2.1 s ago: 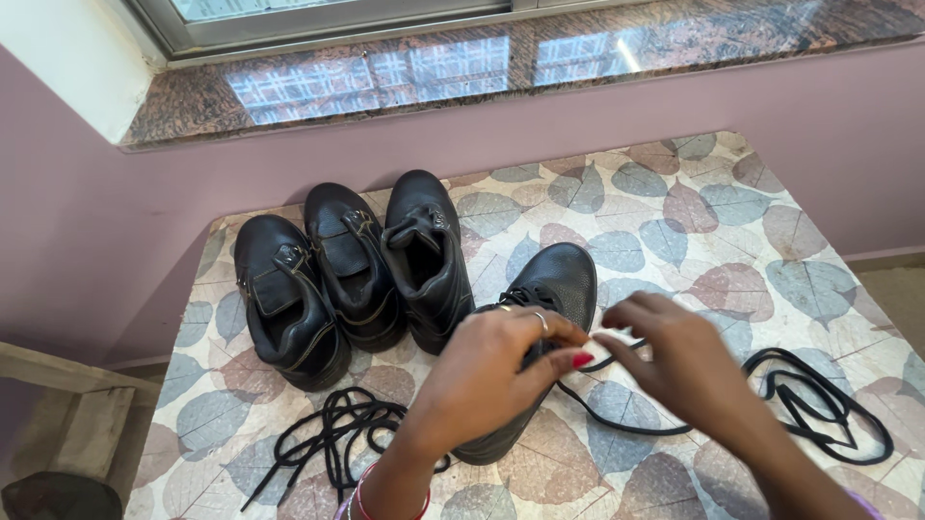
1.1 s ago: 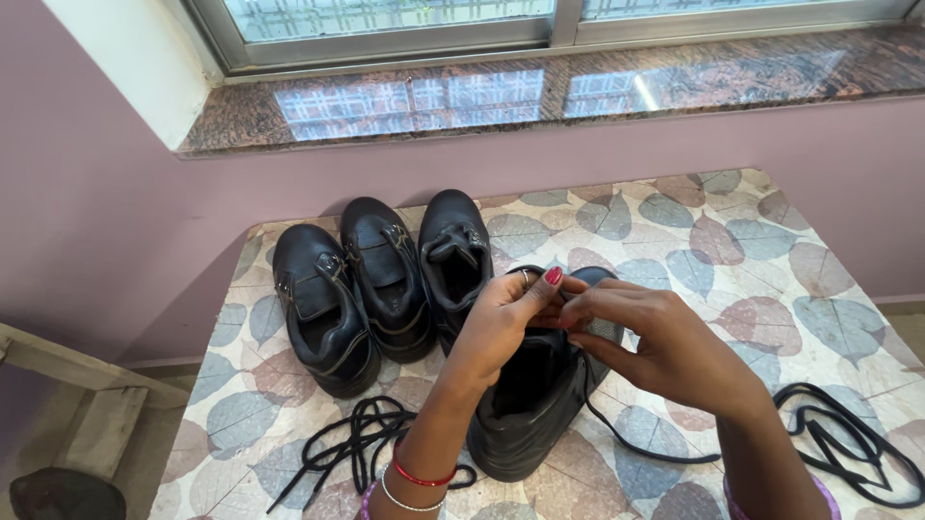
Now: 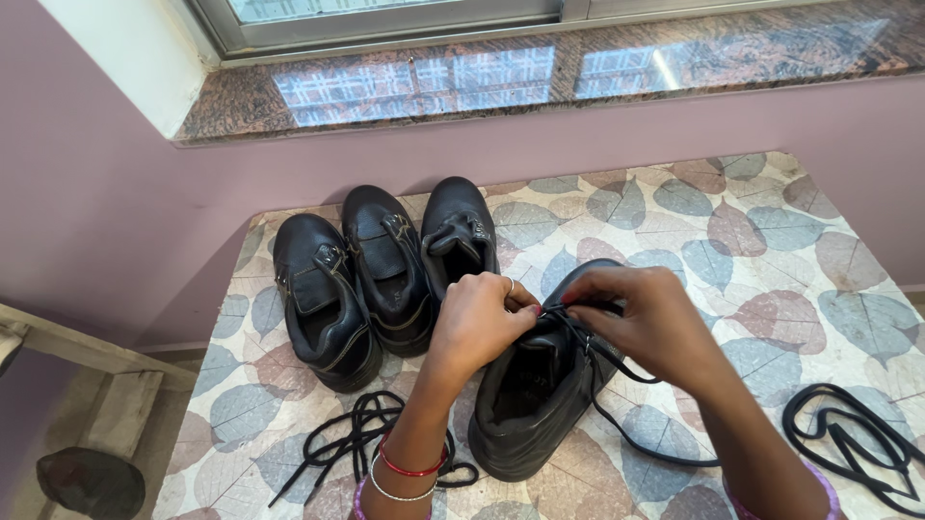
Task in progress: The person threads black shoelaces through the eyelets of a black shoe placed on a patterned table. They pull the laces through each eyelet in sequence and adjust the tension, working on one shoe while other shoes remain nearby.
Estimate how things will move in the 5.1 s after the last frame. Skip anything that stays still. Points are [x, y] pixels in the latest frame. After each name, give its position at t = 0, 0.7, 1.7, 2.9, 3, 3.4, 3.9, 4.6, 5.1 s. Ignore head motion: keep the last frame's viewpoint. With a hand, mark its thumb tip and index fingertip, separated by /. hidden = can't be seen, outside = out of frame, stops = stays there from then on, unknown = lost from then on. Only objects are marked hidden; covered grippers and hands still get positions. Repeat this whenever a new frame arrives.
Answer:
black ankle shoe: [543, 373] [542, 372] [545, 372] [547, 373] [543, 372] [543, 372] [547, 373] [544, 377] [555, 388]
black shoelace: [575, 326] [563, 320] [541, 312] [534, 292] [548, 290] [556, 297] [538, 307] [575, 335] [574, 340]
left hand: [535, 310]/[533, 304] [529, 310]/[529, 279] [521, 291]/[521, 265] [518, 253]/[523, 246] [542, 280]/[532, 269] [539, 289]/[532, 279] [523, 265]/[531, 258] [529, 311]/[534, 299] [510, 332]/[522, 336]
right hand: [570, 317]/[563, 298] [563, 315]/[558, 299] [537, 311]/[531, 304] [531, 309]/[524, 302] [539, 299]/[532, 286] [557, 283]/[546, 272] [536, 313]/[524, 306] [589, 379]/[602, 362] [630, 295]/[611, 278]

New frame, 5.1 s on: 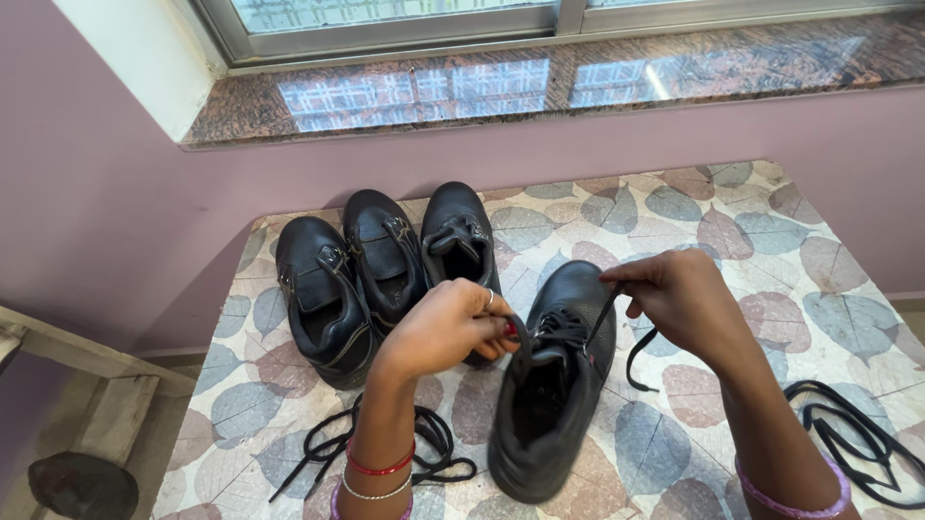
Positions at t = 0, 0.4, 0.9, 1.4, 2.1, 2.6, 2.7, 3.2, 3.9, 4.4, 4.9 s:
black shoelace: [569, 332] [572, 334] [555, 304] [538, 301] [584, 336] [591, 324] [592, 324] [579, 313] [577, 309] [570, 322] [560, 338]
left hand: [508, 324]/[520, 328] [545, 293]/[559, 297] [557, 285]/[565, 304] [543, 264]/[559, 262] [571, 313]/[574, 306] [599, 322]/[582, 337] [596, 311]/[582, 328] [573, 298]/[555, 316] [575, 330]/[569, 317] [541, 330]/[525, 333] [494, 369]/[482, 382]
right hand: [622, 290]/[605, 273] [650, 344]/[634, 318] [530, 353]/[530, 333] [527, 341]/[529, 334] [647, 317]/[635, 296] [612, 259]/[617, 214] [613, 281]/[616, 251] [571, 324]/[572, 289] [587, 318]/[574, 295] [629, 302]/[614, 294] [615, 309]/[601, 307]

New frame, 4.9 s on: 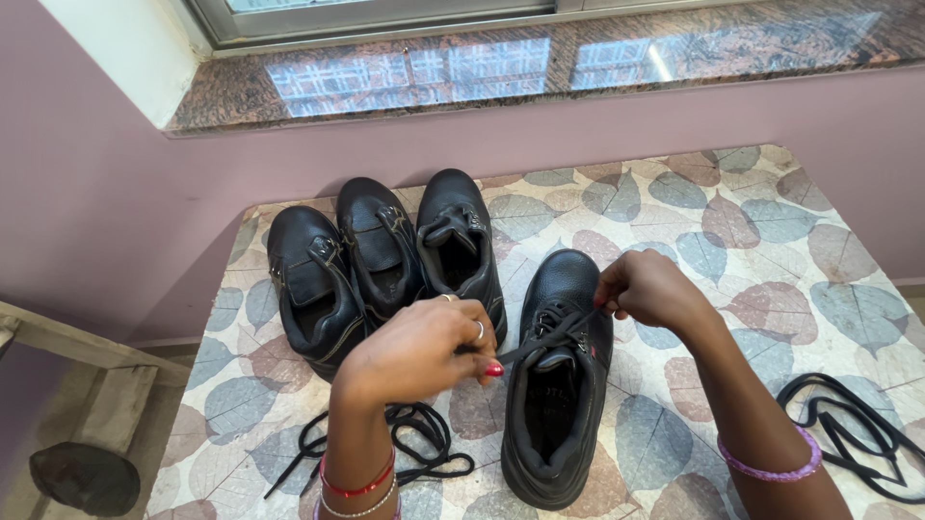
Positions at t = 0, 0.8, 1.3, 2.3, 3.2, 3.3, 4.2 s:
black shoelace: [558, 334] [582, 322] [580, 301] [565, 305] [576, 316] [574, 317] [569, 329]
left hand: [489, 368]/[476, 381] [575, 321]/[586, 290] [584, 312]/[575, 319] [564, 292]/[553, 267] [573, 354]/[570, 322] [571, 339]/[572, 316] [540, 357]/[535, 353]
right hand: [615, 303]/[601, 301] [637, 298]/[632, 281] [618, 271]/[618, 232] [576, 322]/[571, 297] [590, 322]/[591, 326] [590, 323]/[587, 327] [599, 307]/[590, 300]

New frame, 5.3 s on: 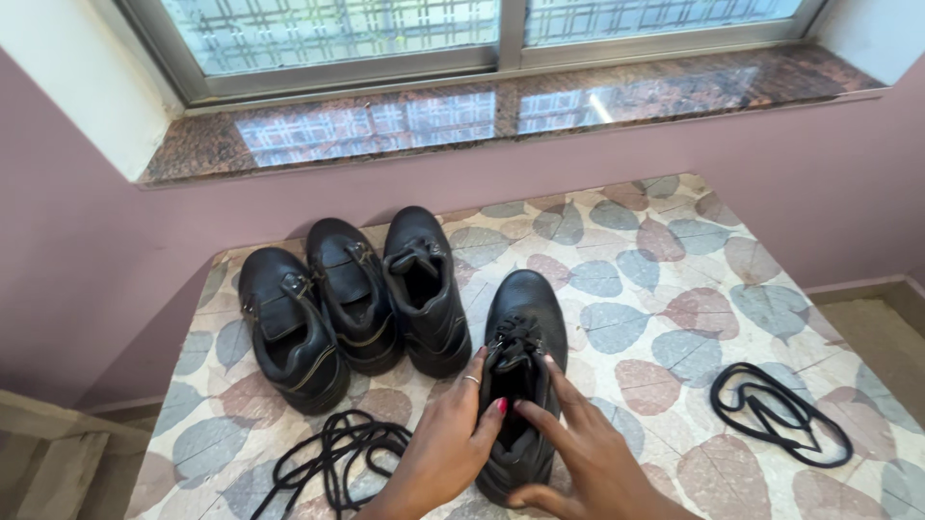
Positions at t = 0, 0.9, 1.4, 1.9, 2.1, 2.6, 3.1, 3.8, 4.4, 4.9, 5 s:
black ankle shoe: [519, 383] [653, 233] [657, 227] [659, 234] stops
black shoelace: [517, 335] [659, 196] [660, 190] stops
black ankle shoe: [426, 292] [426, 292] [426, 292] [426, 292] [426, 292] [420, 287] [480, 340] [516, 341] stops
black shoelace: [779, 415] [779, 415] [779, 415] [779, 415] [779, 415] [779, 415] [779, 415] [779, 415] [800, 412] [749, 377] [725, 368]
left hand: [500, 403]/[478, 345] [702, 266]/[677, 235] [701, 256]/[672, 228] [607, 248]/[600, 192] [504, 249]/[493, 201] [410, 250]/[402, 238] [475, 311]/[474, 289] [680, 364]/[673, 308] [742, 428]/[750, 402] [685, 330]/[681, 329] [666, 317]/[662, 319]
right hand: [511, 499]/[520, 404] [684, 276]/[685, 238] [679, 269]/[690, 229] [612, 242]/[614, 189] [508, 243]/[505, 201] [416, 249]/[408, 244] [480, 310]/[478, 301] [653, 347]/[657, 301] [787, 380]/[796, 376] [749, 356]/[742, 349] [723, 350]/[717, 342]

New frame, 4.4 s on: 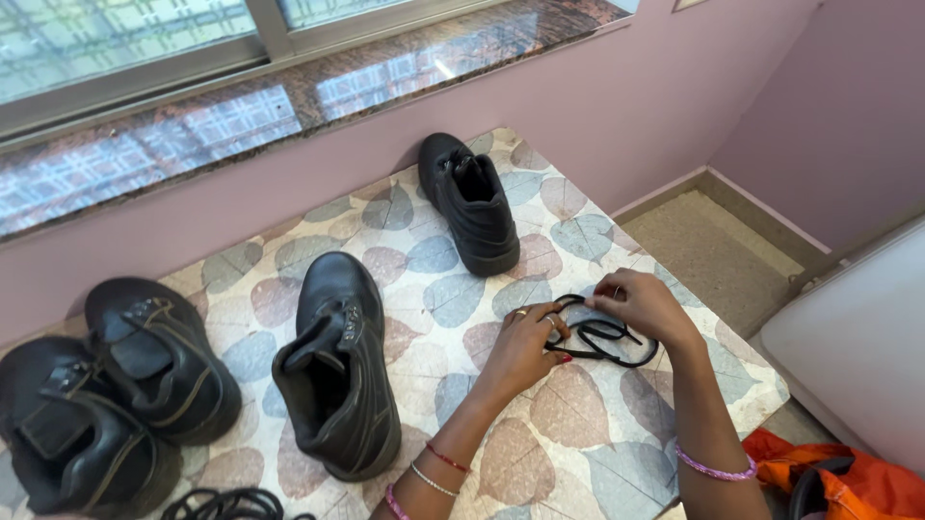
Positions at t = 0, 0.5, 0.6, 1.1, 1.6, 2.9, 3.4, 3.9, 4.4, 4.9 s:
black ankle shoe: [338, 368] [338, 368] [338, 368] [338, 368] [338, 368] [314, 386] [306, 388] [308, 388] [303, 385] [293, 388]
black shoelace: [600, 331] [556, 315] [535, 315] [454, 318] [422, 333] [436, 328] [429, 327] [433, 326] [429, 325] [419, 327]
left hand: [563, 361]/[564, 335] [499, 288]/[497, 288] [479, 281]/[478, 283] [424, 290]/[422, 284] [397, 312]/[396, 300] [329, 326]/[317, 321] [328, 321]/[308, 315] [313, 318]/[304, 317] [304, 321]/[309, 320] [290, 293]/[285, 286]
right hand: [590, 303]/[597, 295] [558, 291]/[552, 286] [536, 294]/[531, 287] [430, 260]/[424, 264] [384, 284]/[382, 281] [341, 317]/[338, 311] [335, 320]/[335, 314] [331, 328]/[324, 317] [325, 325]/[325, 311] [328, 313]/[315, 304]

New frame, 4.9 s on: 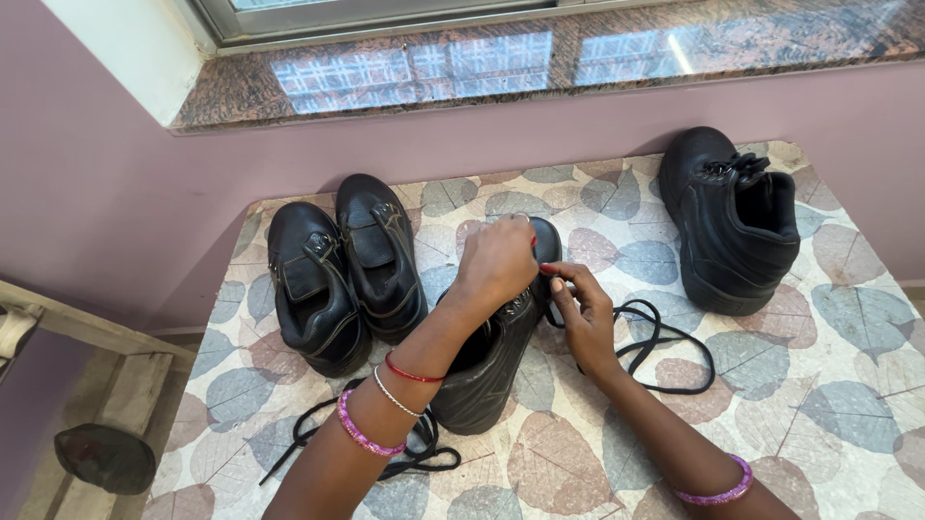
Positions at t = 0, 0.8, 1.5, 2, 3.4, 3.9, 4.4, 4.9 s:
black shoelace: [653, 344] [594, 311] [581, 330] [575, 326] [589, 307] [590, 306] [576, 289] [594, 272]
left hand: [526, 249]/[523, 241] [564, 249]/[566, 242] [579, 262]/[580, 248] [565, 251]/[569, 243] [552, 214]/[566, 201] [552, 219]/[567, 206] [538, 208]/[555, 191] [516, 201]/[530, 170]
right hand: [554, 283]/[544, 269] [570, 277]/[564, 259] [554, 290]/[548, 273] [575, 275]/[569, 259] [576, 296]/[567, 290] [537, 302]/[538, 271] [580, 286]/[580, 272] [645, 253]/[643, 220]

